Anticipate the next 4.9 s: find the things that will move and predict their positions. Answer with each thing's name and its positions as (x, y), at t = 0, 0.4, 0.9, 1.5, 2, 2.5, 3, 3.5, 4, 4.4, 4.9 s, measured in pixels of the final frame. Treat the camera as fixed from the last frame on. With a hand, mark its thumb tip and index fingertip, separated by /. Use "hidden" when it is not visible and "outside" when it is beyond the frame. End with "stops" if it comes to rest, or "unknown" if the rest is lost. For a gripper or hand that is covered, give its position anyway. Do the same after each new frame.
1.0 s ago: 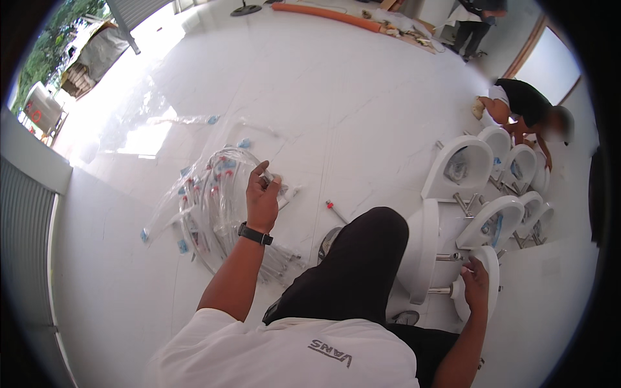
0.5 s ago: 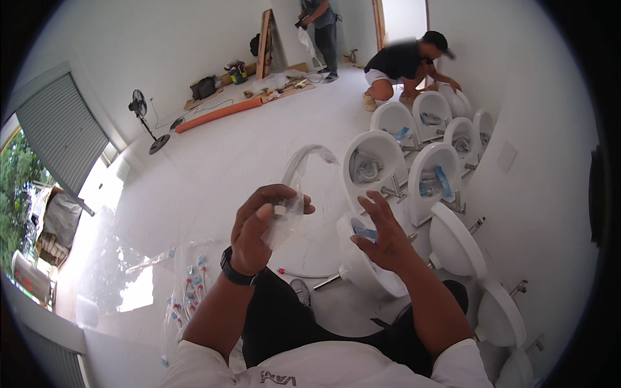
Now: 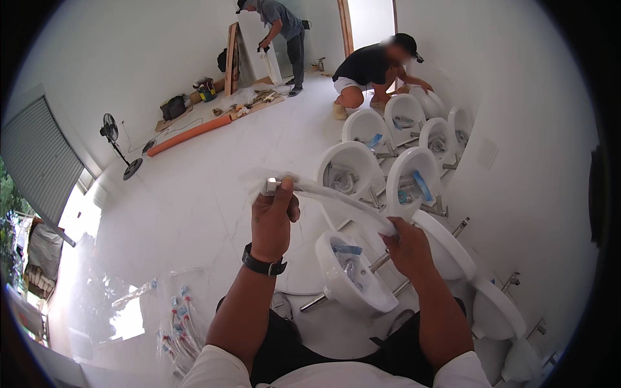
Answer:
braided metal hose with red fitting: (351, 205) (330, 254) (325, 261) (340, 243) (373, 258) (387, 234) (450, 207) (483, 211) (498, 221) (481, 208) (455, 201)
clear plastic sleeve: (349, 204) (339, 253) (336, 268) (328, 279) (322, 293) (314, 275) (372, 234) (333, 198) (237, 205) (168, 288) (168, 288)
left hand: (287, 186)/(295, 184) (265, 190)/(279, 196) (297, 204)/(311, 222) (347, 242)/(347, 263) (359, 272)/(348, 286) (349, 257)/(348, 262) (338, 254)/(340, 257) (243, 198)/(247, 203) (163, 224)/(168, 233) (186, 334)/(178, 320) (185, 351)/(185, 351)
right hand: (379, 237)/(389, 220) (341, 273)/(344, 278) (329, 279)/(330, 289) (380, 232)/(370, 228) (441, 207)/(430, 216) (396, 222)/(385, 230) (465, 196)/(452, 201) (504, 212)/(495, 211) (512, 223)/(506, 222) (498, 206)/(492, 207) (477, 194)/(470, 196)

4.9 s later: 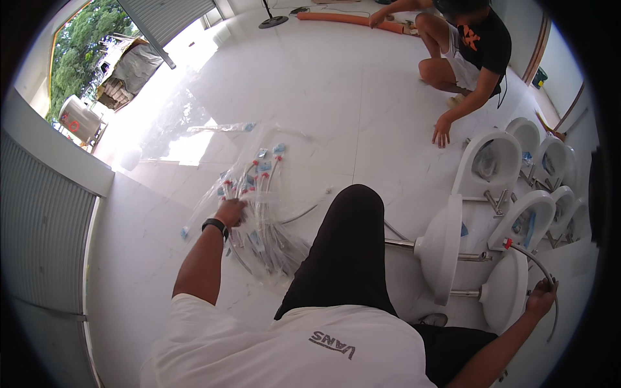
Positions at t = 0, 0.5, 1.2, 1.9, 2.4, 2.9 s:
braided metal hose with red fitting: (543, 270) (508, 255) (503, 254) (521, 241) (513, 230) (493, 224)
left hand: (246, 207)/(245, 208) (353, 158)/(350, 145) (461, 248)/(461, 242) (453, 216)/(446, 216) (468, 231)/(464, 229) (474, 225)/(473, 221)
right hand: (556, 284)/(553, 279) (519, 253)/(515, 246) (514, 251)/(506, 248) (532, 242)/(535, 243) (521, 234)/(524, 234) (515, 252)/(518, 239)

